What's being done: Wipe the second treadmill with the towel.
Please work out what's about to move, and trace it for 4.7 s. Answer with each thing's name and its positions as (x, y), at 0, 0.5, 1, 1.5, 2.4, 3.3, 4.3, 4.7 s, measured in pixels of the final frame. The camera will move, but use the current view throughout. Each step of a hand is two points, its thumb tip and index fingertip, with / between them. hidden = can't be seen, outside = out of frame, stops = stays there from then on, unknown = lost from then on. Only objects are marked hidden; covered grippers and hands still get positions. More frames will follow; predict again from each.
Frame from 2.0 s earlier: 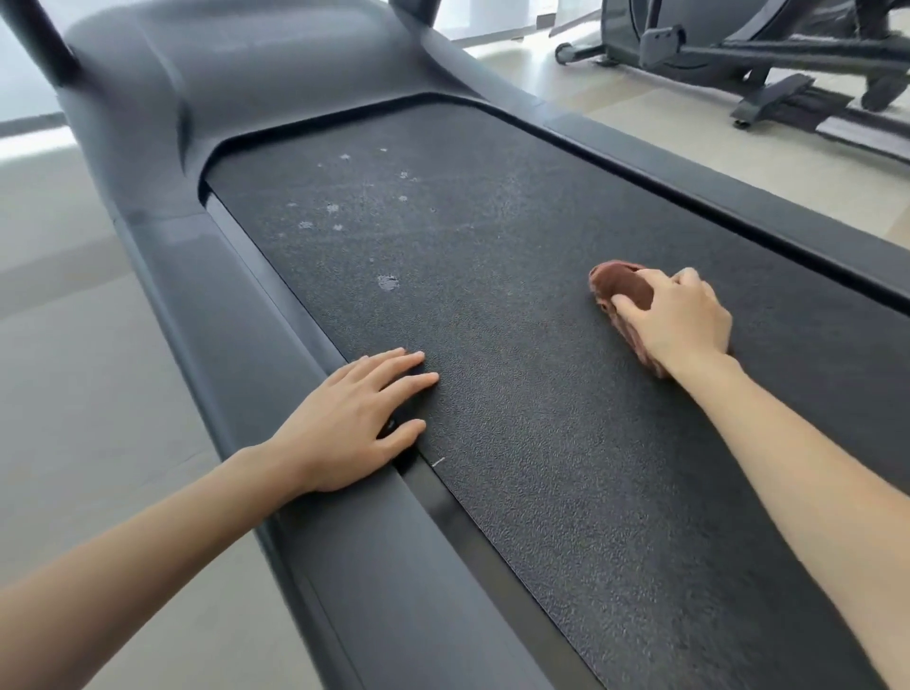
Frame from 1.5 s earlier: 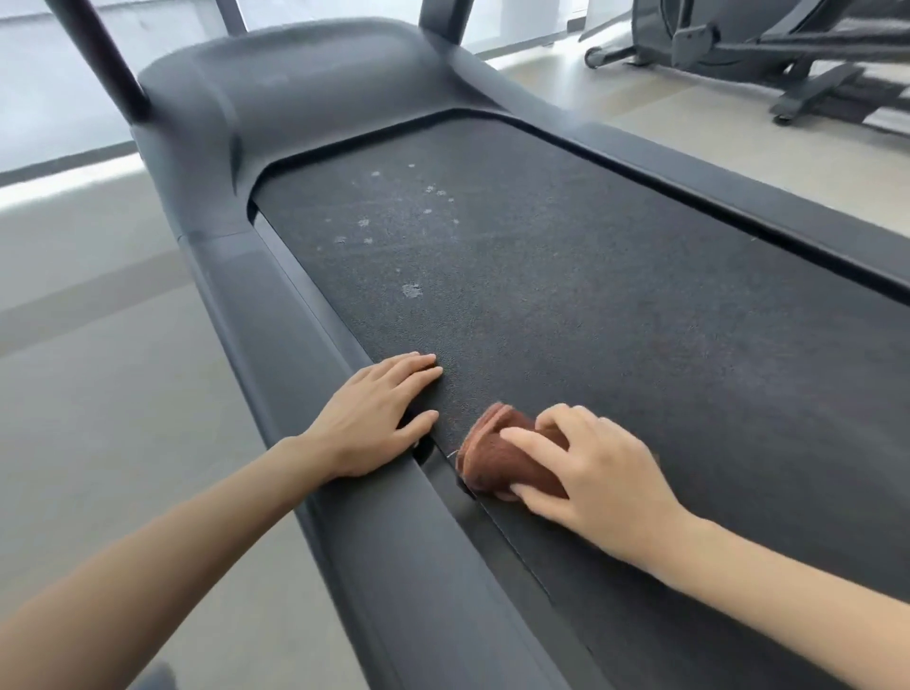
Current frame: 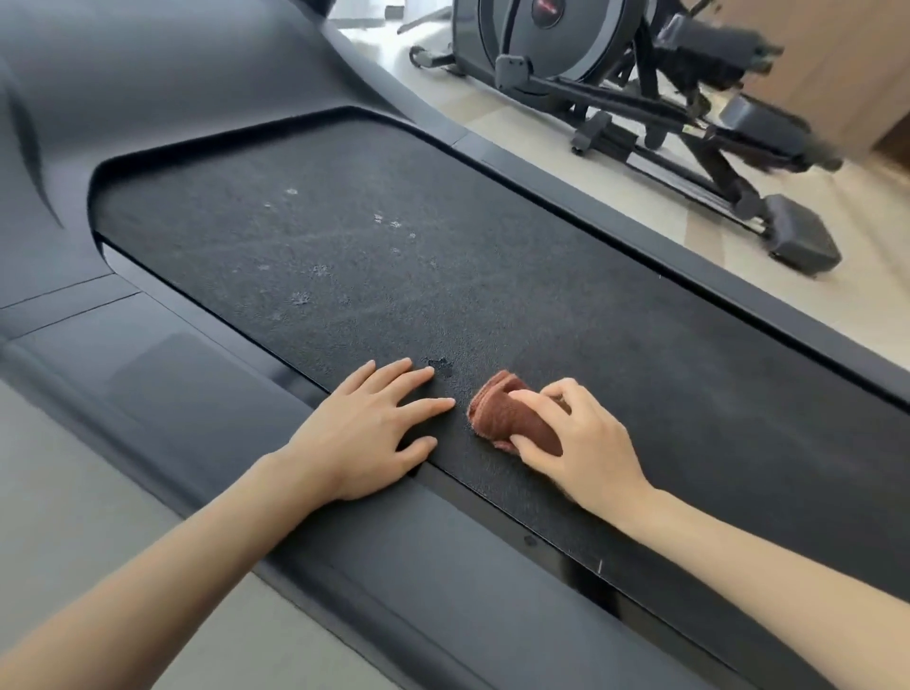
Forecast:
folded reddish-brown towel: (512, 415) (514, 389) (491, 263) (465, 388) (541, 503) (453, 417) (458, 414) (424, 280)
left hand: (437, 434)/(460, 389) (435, 430)/(459, 384) (432, 430)/(457, 388) (370, 419)/(393, 377) (369, 424)/(387, 387) (371, 426)/(387, 389) (364, 420)/(386, 385) (314, 414)/(339, 372)
right hand: (517, 441)/(519, 400) (511, 401)/(498, 368) (481, 250)/(496, 233) (454, 406)/(446, 371) (530, 524)/(512, 486) (436, 435)/(435, 397) (443, 421)/(442, 390) (405, 277)/(429, 258)

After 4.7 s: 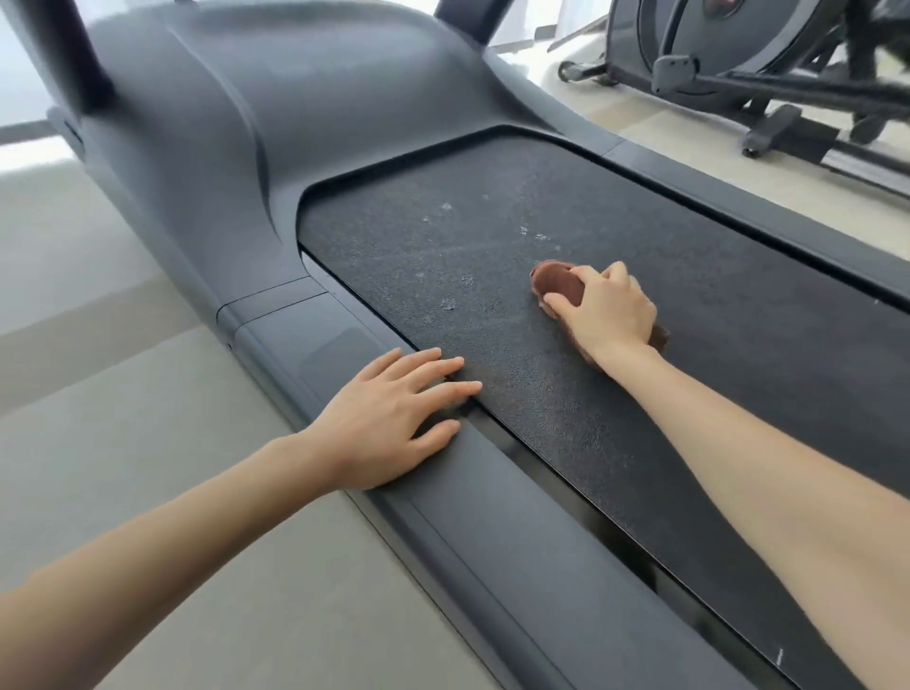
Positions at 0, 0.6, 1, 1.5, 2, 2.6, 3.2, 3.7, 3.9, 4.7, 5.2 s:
folded reddish-brown towel: (569, 294) (575, 351) (442, 255) (520, 294) (619, 295) (501, 275) (499, 217) (481, 267) (481, 263) (491, 184) (386, 210)
left hand: (458, 416)/(482, 379) (383, 353)/(395, 317) (380, 356)/(376, 298) (415, 318)/(402, 267) (439, 311)/(435, 268) (451, 315)/(445, 277) (401, 281)/(428, 264) (404, 290)/(426, 260) (370, 282)/(395, 257) (348, 251)/(360, 223) (320, 243)/(329, 216)
right hand: (550, 291)/(576, 271) (558, 355)/(570, 323) (428, 252)/(447, 231) (504, 298)/(504, 268) (603, 297)/(612, 274) (491, 281)/(503, 257) (494, 215)/(510, 204) (478, 275)/(495, 241) (476, 267)/(481, 230) (478, 173)/(500, 163) (376, 218)/(385, 196)

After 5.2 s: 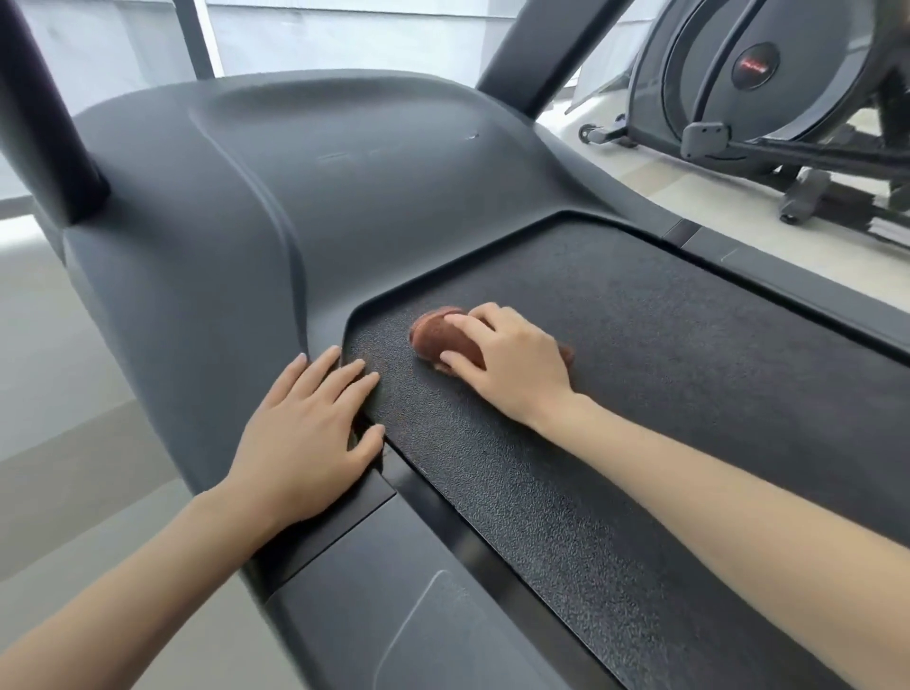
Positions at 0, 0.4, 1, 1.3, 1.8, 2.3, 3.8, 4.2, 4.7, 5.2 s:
folded reddish-brown towel: (454, 340) (490, 456) (452, 330) (600, 298) (551, 292) (436, 459) outside outside outside outside
left hand: (384, 422)/(384, 356) (382, 426)/(375, 370) (387, 427)/(380, 365) (374, 398)/(391, 357) (393, 371)/(412, 345) (390, 381)/(397, 353) outside/(775, 674) outside/(786, 683) outside outside
right hand: (443, 353)/(451, 320) (481, 474)/(472, 425) (440, 336)/(438, 301) (587, 293)/(602, 275) (533, 288)/(548, 268) (416, 486)/(425, 437) outside outside outside outside

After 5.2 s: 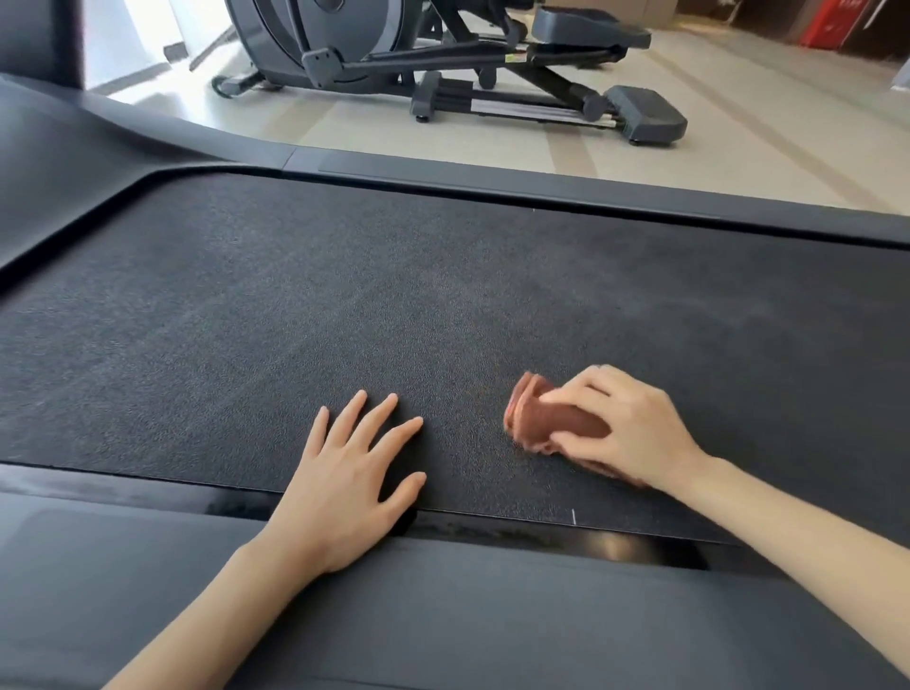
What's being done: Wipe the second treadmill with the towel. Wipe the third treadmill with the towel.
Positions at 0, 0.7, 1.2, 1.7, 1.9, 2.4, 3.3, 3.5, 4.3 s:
folded reddish-brown towel: (562, 421) (549, 371) (521, 473) (570, 507) (670, 504) outside hidden hidden hidden
left hand: (421, 470)/(423, 410) (416, 470)/(420, 411) (415, 464)/(423, 415) (462, 488)/(465, 434) (550, 516)/(556, 455) outside unknown
right hand: (552, 432)/(546, 401) (536, 381)/(542, 350) (510, 525)/(515, 475) (553, 508)/(539, 454) (649, 503)/(643, 445) outside unknown

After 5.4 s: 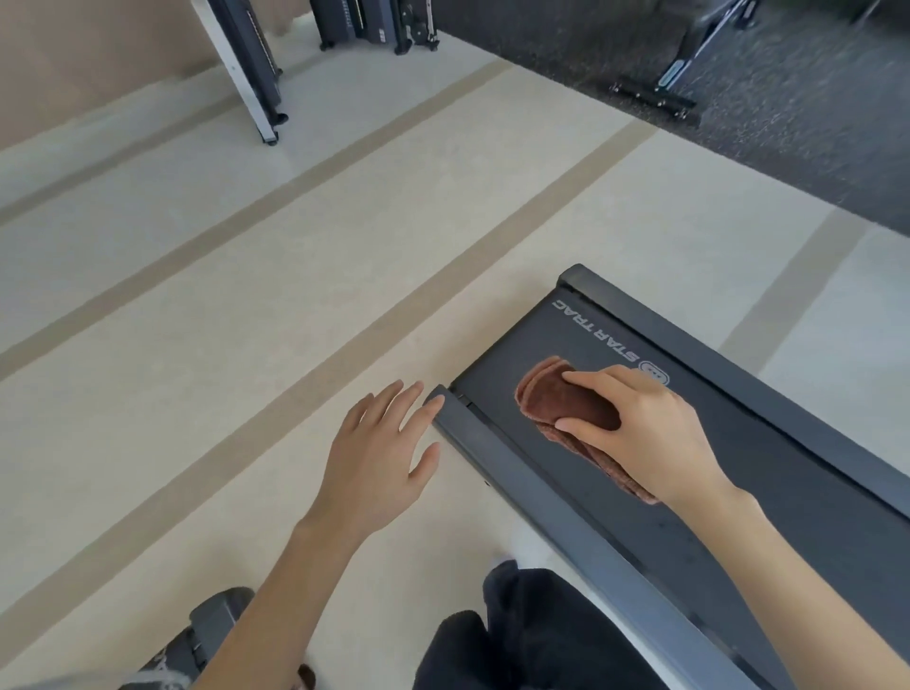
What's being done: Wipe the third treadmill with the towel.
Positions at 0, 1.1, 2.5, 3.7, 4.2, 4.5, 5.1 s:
folded reddish-brown towel: (573, 410) (494, 312) (494, 442) (487, 380) (505, 357) (486, 372) (504, 364)
left hand: (432, 441)/(431, 404) (415, 299)/(432, 284) (453, 401)/(461, 387) (464, 398)/(467, 375) stops
right hand: (561, 423)/(567, 380) (484, 321)/(499, 297) (486, 443)/(493, 435) (481, 381)/(489, 372) (497, 357)/(509, 349) (479, 374)/(488, 365) (496, 364)/(507, 356)

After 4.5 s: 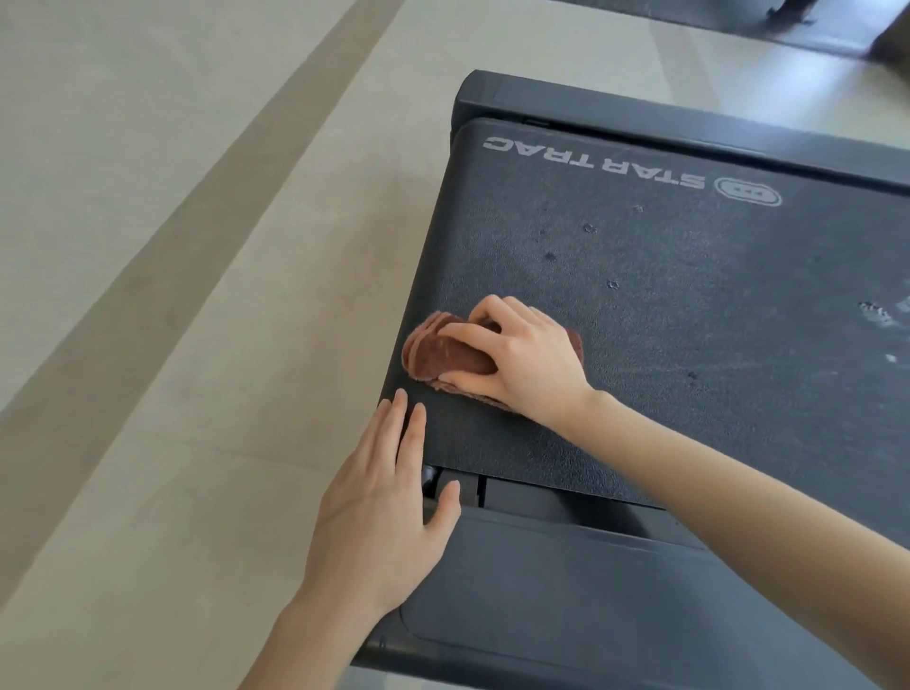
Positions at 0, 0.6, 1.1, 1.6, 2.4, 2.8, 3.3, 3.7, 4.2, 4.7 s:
folded reddish-brown towel: (462, 356) (496, 304) (568, 316) (601, 372) (645, 317) (686, 428) (710, 296) (734, 482) (788, 454) (816, 312)
left hand: (454, 480)/(420, 408) (453, 477)/(428, 397) (536, 422)/(489, 349) (526, 417)/(493, 341) (565, 390)/(538, 326) (620, 387)/(591, 324) (620, 394)/(588, 333) (620, 393)/(591, 329) (731, 416)/(716, 353) (734, 421)/(706, 368)
right hand: (448, 372)/(454, 332) (478, 317)/(490, 281) (552, 328)/(564, 297) (579, 387)/(598, 351) (622, 324)/(647, 298) (658, 430)/(680, 402) (687, 300)/(726, 282) (699, 494)/(738, 462) (764, 455)/(793, 431) (798, 310)/(828, 287)

